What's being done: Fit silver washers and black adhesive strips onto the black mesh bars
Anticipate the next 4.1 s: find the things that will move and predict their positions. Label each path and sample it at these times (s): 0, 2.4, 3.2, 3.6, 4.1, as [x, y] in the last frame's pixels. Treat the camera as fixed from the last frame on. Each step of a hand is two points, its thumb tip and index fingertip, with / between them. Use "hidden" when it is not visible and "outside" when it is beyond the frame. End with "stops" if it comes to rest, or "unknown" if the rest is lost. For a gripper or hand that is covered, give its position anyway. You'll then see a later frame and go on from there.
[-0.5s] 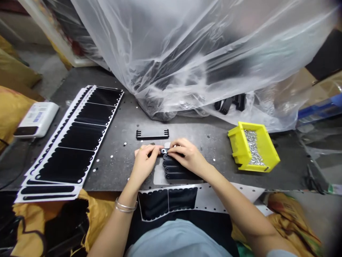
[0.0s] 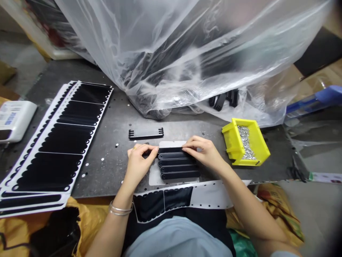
black mesh bar: [146, 134] [175, 157] [172, 170] [179, 174] [178, 173]
black mesh bar: hidden hidden [184, 159] [181, 168] [179, 166]
black mesh bar: hidden hidden [190, 149] [190, 149] [179, 161]
left hand: [157, 149]/[158, 152] [170, 160]/[171, 153] [165, 170]/[164, 150] [167, 172]/[178, 161] [167, 172]/[177, 153]
right hand: [184, 149]/[181, 150] [195, 113]/[196, 105] [198, 172]/[198, 161] [199, 160]/[195, 158] [191, 143]/[188, 140]

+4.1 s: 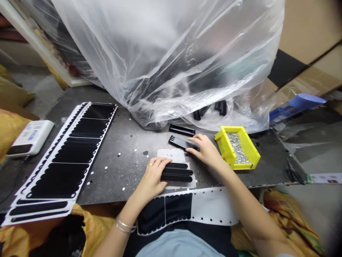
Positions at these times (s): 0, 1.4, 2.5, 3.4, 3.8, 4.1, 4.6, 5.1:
black mesh bar: [183, 144] [173, 160] [176, 157] [172, 160] stops
black mesh bar: [182, 131] [182, 131] [173, 152] [170, 154] stops
handful of silver washers: hidden hidden [202, 153] [173, 161] stops
left hand: [166, 178]/[173, 159] [166, 186]/[171, 183] [179, 183]/[174, 148] [164, 165]/[165, 168] [152, 157]/[153, 158] [154, 160]/[157, 160] [157, 165]/[163, 160] [153, 165]/[156, 163]
right hand: [186, 150]/[183, 147] [192, 186]/[186, 182] [204, 155]/[196, 155] [185, 154]/[180, 153] [185, 152]/[181, 152] [185, 154]/[182, 154] [183, 158]/[178, 157] [189, 160]/[184, 158]

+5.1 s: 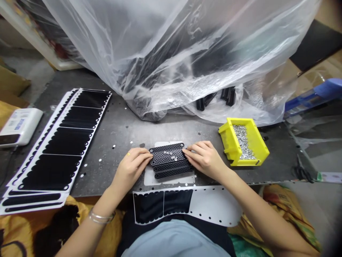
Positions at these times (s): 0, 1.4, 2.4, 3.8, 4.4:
left hand: [149, 159]/[152, 157] [152, 163]/[155, 164] [162, 165]/[168, 161] [158, 180]/[159, 171] [158, 176]/[159, 172]
right hand: [188, 154]/[183, 152] [190, 162]/[185, 157] [182, 158]/[183, 161] [191, 175]/[190, 166] [175, 160]/[178, 159]

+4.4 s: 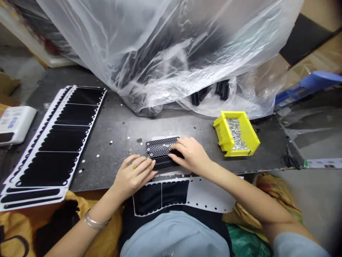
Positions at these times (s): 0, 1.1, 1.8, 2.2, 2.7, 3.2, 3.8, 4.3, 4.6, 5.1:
white backing sheet of black adhesive strips: [187, 195] [187, 195] [187, 195] [189, 195] [188, 200] [183, 195] [183, 195] [183, 195] [188, 191] [188, 186]
black adhesive strip: hidden hidden hidden hidden hidden [155, 169] [168, 165] [171, 162] stops
left hand: [155, 168]/[156, 164] [163, 146]/[163, 147] [153, 172]/[158, 170] [151, 170]/[158, 170] [175, 193]/[185, 188] [148, 169]/[150, 169] [152, 168]/[151, 172] [151, 170]/[150, 173] [174, 191]/[176, 179] [167, 180]/[170, 183]
right hand: [172, 153]/[174, 152] [188, 166]/[187, 165] [239, 131]/[237, 130] [200, 183]/[194, 179] [206, 198]/[204, 200] [160, 172]/[157, 171] [177, 165]/[175, 162] [191, 163]/[188, 157] [200, 181]/[199, 182] [189, 211]/[190, 207]

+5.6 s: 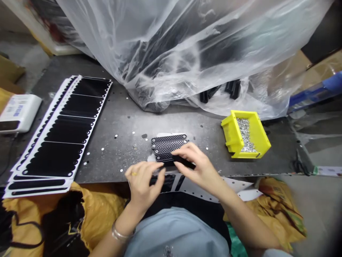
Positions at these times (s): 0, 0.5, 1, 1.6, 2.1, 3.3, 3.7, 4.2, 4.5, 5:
black mesh bar: [171, 164] [171, 164] [171, 164] [171, 164] [171, 164] [171, 164] [177, 162] stops
black adhesive strip: [171, 164] [171, 164] [171, 164] [171, 164] [171, 164] [171, 164] [177, 161] [179, 161] [176, 162] [176, 162]
black adhesive strip: [179, 160] [160, 159] [171, 157] [174, 156] stops
black adhesive strip: hidden hidden hidden hidden [210, 199] [170, 150] stops
left hand: [161, 168]/[162, 165] [155, 157]/[156, 160] [155, 157]/[155, 161] [168, 180]/[167, 177] [166, 177]/[169, 178] [154, 150]/[153, 156] [168, 162]/[164, 145] [180, 165]/[173, 134] [163, 180]/[158, 177] [160, 175]/[160, 175]
right hand: [180, 164]/[176, 156] [163, 161]/[160, 161] [188, 154]/[185, 154] [185, 182]/[178, 177] [200, 194]/[200, 180] [187, 147]/[184, 148] [195, 157]/[195, 154] [195, 156]/[196, 161] [198, 180]/[196, 180] [205, 180]/[202, 174]

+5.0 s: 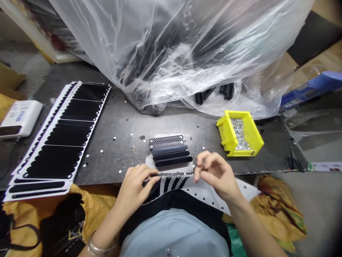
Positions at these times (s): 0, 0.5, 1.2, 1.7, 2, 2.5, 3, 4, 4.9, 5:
white backing sheet of black adhesive strips: [187, 186] [188, 185] [188, 185] [198, 183] [183, 191] [192, 189] [187, 188] [195, 185] stops
black adhesive strip: [203, 168] [147, 144] [162, 143] [165, 145] stops
black adhesive strip: hidden hidden hidden hidden hidden hidden [188, 231] [153, 147] [165, 145] [166, 144]
left hand: [158, 175]/[158, 175] [147, 146]/[150, 148] [150, 145]/[150, 149] [157, 179]/[158, 187] [153, 175]/[155, 178] [152, 173]/[153, 174] [150, 175]/[151, 174] [148, 146]/[152, 148] [151, 146]/[150, 150] [151, 145]/[151, 147]
right hand: [199, 177]/[197, 171] [154, 149]/[151, 150] [177, 143]/[176, 145] [166, 189]/[159, 179] [196, 203]/[195, 189] [163, 186]/[158, 177] [201, 221]/[196, 209] [155, 149]/[155, 151] [180, 142]/[176, 142] [183, 141]/[178, 138]

